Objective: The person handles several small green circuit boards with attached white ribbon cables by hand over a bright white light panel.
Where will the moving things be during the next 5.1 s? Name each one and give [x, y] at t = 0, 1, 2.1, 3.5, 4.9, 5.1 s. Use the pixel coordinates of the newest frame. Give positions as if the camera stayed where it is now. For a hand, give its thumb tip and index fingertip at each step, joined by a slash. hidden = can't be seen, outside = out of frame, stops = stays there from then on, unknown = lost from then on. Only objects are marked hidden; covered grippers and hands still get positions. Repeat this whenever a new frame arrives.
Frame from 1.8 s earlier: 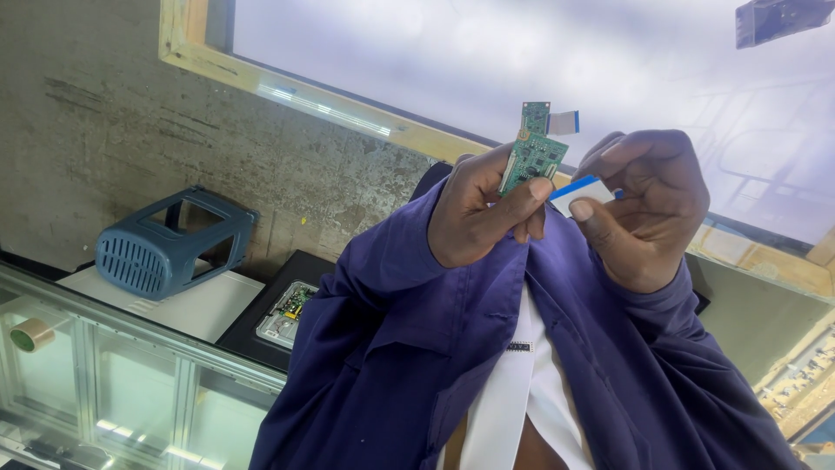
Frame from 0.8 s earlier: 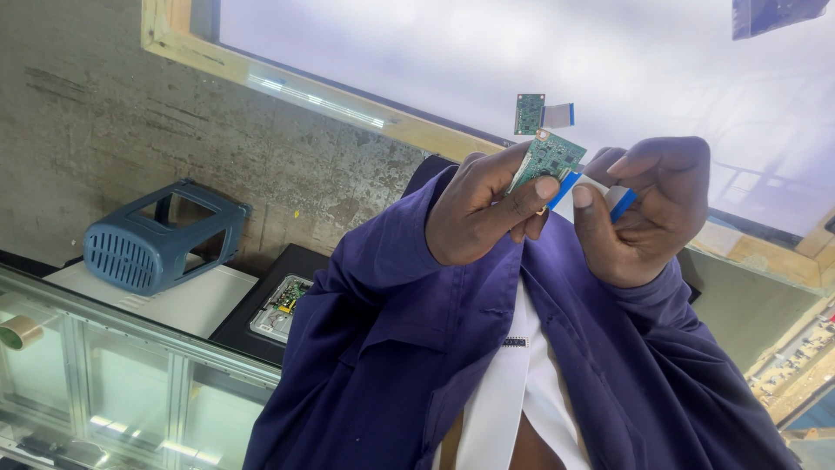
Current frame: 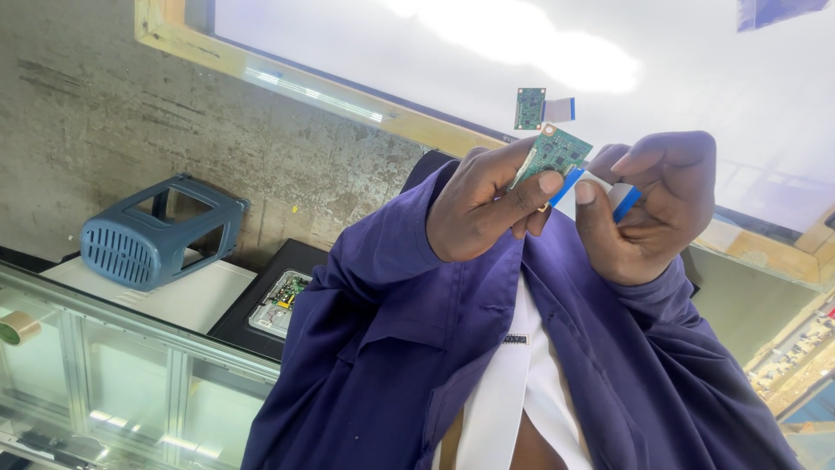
small green circuit board: [552, 163] [556, 165] [555, 165] [550, 171] [584, 263] [584, 271]
short white ribbon cable with blue ends: [595, 195] [596, 198] [595, 196] [594, 201] [631, 242] [630, 248]
left hand: [552, 182]/[573, 185] [556, 184]/[567, 197] [555, 185]/[571, 193] [559, 193]/[576, 145] [561, 279]/[574, 280] [562, 289]/[577, 280]
right hand: [588, 174]/[622, 169] [588, 175]/[627, 173] [587, 175]/[627, 173] [575, 181]/[620, 180] [612, 211]/[652, 186] [605, 216]/[644, 192]

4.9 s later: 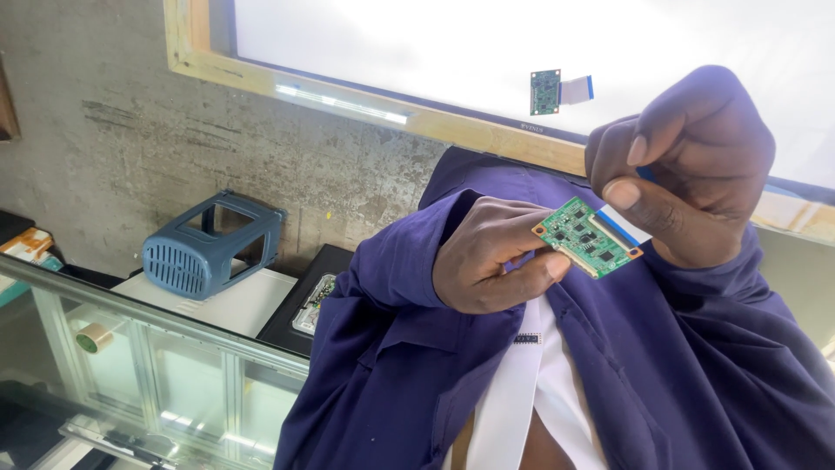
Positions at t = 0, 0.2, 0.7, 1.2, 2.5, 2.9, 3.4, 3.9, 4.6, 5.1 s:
small green circuit board: [588, 239] [589, 247] [588, 254] [585, 254] [520, 121] [544, 98] [535, 129] [536, 161] [535, 163] [520, 165]
short white ribbon cable with blue ends: [634, 213] [632, 219] [630, 223] [627, 218] [479, 81] [496, 57] [474, 112] [460, 157] [460, 155] [442, 156]
larger green circuit board with attached ribbon cable: [545, 91] [545, 91] [545, 91] [545, 91] [547, 97] [547, 78] [623, 130] [622, 154] [628, 159] [629, 158]
left hand: [563, 256]/[580, 258] [566, 267]/[584, 257] [567, 274]/[581, 266] [564, 273]/[579, 266] [505, 145]/[516, 138] [511, 113]/[532, 139] [518, 167]/[523, 133] [532, 181]/[529, 150] [525, 182]/[526, 150] [513, 186]/[512, 166]
right hand: [612, 182]/[652, 151] [603, 187]/[643, 158] [597, 192]/[623, 170] [592, 192]/[613, 174] [531, 116]/[573, 97] [550, 91]/[560, 64] [641, 140]/[645, 112] [637, 169]/[635, 113] [643, 176]/[643, 119] [645, 179]/[648, 109]

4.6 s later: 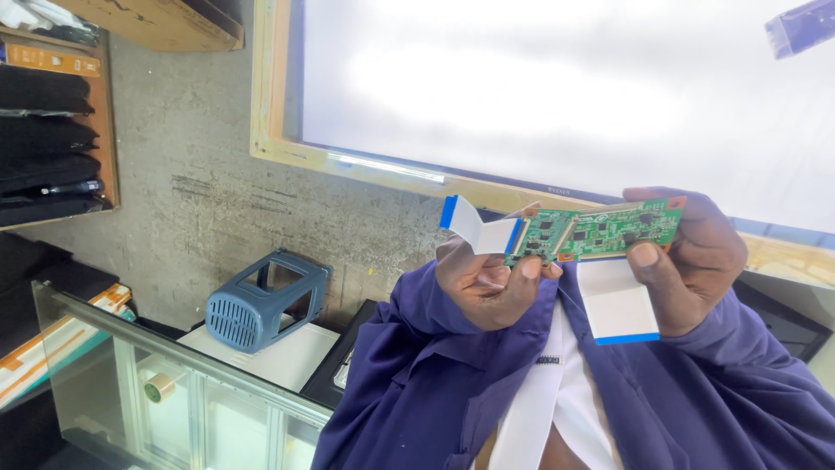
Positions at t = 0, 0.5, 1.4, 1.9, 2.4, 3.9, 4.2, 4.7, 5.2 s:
small green circuit board: [543, 235] [531, 236] [520, 242] [505, 225] [505, 218] [509, 214] [510, 214] [499, 211] [538, 235]
short white ribbon cable with blue ends: [480, 230] [466, 230] [471, 205] [547, 203] [540, 211] [542, 213] [543, 213] [532, 208] [584, 238]
larger green circuit board with attached ribbon cable: [621, 231] [620, 231] [638, 231] [613, 246] [609, 253] [608, 258] [604, 259] [601, 255] [579, 265]
left hand: [535, 251]/[534, 225] [526, 254]/[525, 238] [502, 249]/[504, 228] [508, 222]/[516, 204] [507, 217]/[530, 184] [513, 202]/[538, 185] [512, 202]/[539, 185] [497, 201]/[531, 183] [538, 233]/[569, 217]
right hand: [641, 244]/[638, 195] [641, 247]/[641, 187] [661, 247]/[662, 194] [641, 246]/[631, 221] [635, 256]/[628, 234] [639, 257]/[633, 228] [633, 253]/[626, 222] [633, 260]/[624, 232] [602, 247]/[630, 247]

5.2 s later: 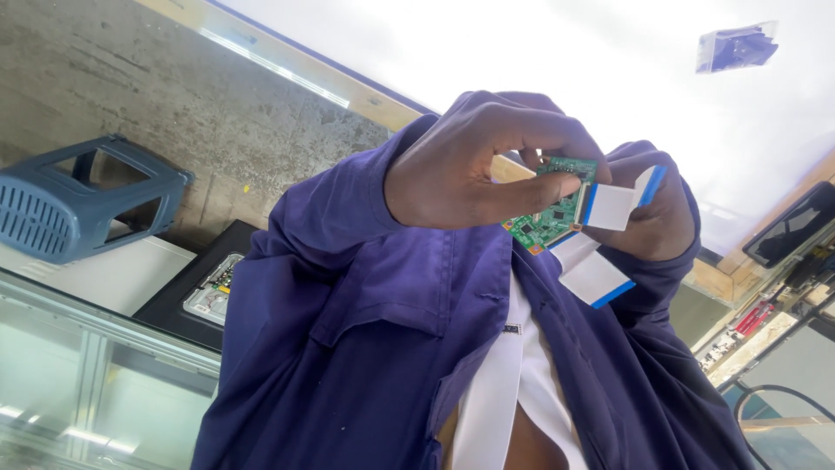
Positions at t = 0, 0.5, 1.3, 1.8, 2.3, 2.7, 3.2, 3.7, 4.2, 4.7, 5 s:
small green circuit board: [564, 187] [554, 140] [531, 121] [540, 137] [539, 154] [542, 158] [541, 154] stops
short white ribbon cable with blue ends: [622, 202] [616, 110] [589, 115] [597, 135] [583, 153] [585, 157] [591, 154] stops
larger green circuit board with attached ribbon cable: [543, 227] [566, 185] [588, 201] [581, 201] [601, 206] [599, 206] [593, 210] stops
left hand: [575, 184]/[600, 173] [546, 131]/[575, 101] [533, 110]/[570, 66] [551, 122]/[594, 91] [556, 137]/[593, 111] [560, 143]/[595, 117] [560, 135]/[599, 117] [563, 131]/[603, 112] stops
right hand: [570, 213]/[594, 218] [625, 168]/[611, 131] [662, 181]/[638, 169] [661, 184]/[658, 177] [678, 188]/[674, 185] [648, 182]/[671, 189] [669, 192]/[644, 173] [666, 187]/[628, 174] [666, 187]/[624, 172] [665, 188]/[635, 180] [667, 189]/[641, 178]

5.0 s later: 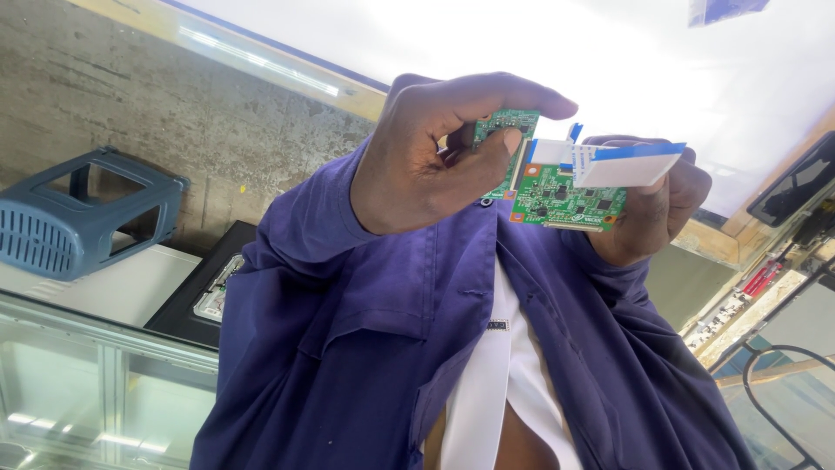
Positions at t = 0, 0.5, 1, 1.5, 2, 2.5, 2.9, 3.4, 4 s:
right hand: [647, 173]/[620, 162] [642, 173]/[632, 156] [647, 171]/[623, 157] [647, 166]/[633, 145] [649, 174]/[650, 154] [647, 175]/[640, 160] [647, 183]/[644, 168] [643, 181]/[645, 167] [646, 175]/[641, 161]

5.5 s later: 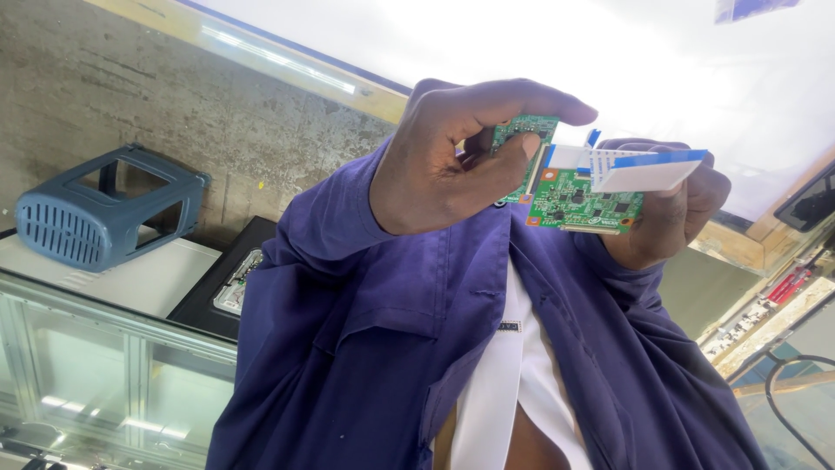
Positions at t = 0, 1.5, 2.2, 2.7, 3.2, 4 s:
left hand: [534, 139]/[579, 116] [539, 139]/[584, 115] [535, 144]/[578, 120] [537, 145]/[579, 122] [536, 150]/[577, 124] [505, 130]/[579, 122]
right hand: [664, 176]/[632, 164] [662, 172]/[638, 170] [656, 175]/[627, 158] [659, 175]/[632, 153] [657, 181]/[658, 165] [620, 157]/[637, 159]

